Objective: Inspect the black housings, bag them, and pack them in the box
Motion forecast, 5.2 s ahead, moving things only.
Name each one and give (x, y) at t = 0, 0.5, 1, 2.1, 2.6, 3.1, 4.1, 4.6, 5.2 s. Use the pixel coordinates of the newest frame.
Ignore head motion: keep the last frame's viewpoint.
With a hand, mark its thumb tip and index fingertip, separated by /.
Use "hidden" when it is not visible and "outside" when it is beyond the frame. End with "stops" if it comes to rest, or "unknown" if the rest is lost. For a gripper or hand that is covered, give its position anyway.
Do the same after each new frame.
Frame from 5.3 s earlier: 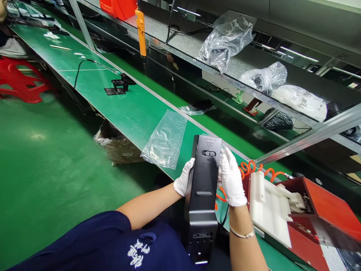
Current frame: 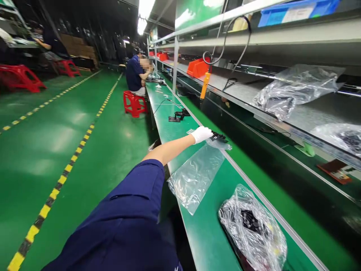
black plastic housing: hidden hidden outside hidden hidden outside (263, 201) (260, 198) (264, 202)
black plastic housing: (215, 136) (189, 140) stops
clear plastic bag: (217, 143) (190, 148) (178, 151) stops
left hand: (208, 136)/(209, 137) (180, 152)/(183, 149) outside/(242, 269) outside outside unknown

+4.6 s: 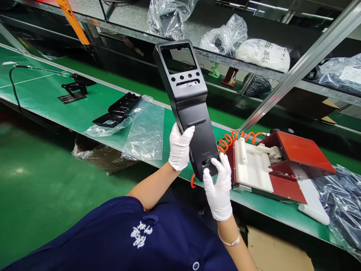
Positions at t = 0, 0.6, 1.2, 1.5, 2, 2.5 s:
black plastic housing: (189, 111) (191, 112) (196, 128) (198, 136) (214, 130) (216, 150)
right hand: (209, 172)/(214, 161) (218, 168)/(223, 156) (189, 184)/(183, 173) (216, 162)/(205, 153) unknown

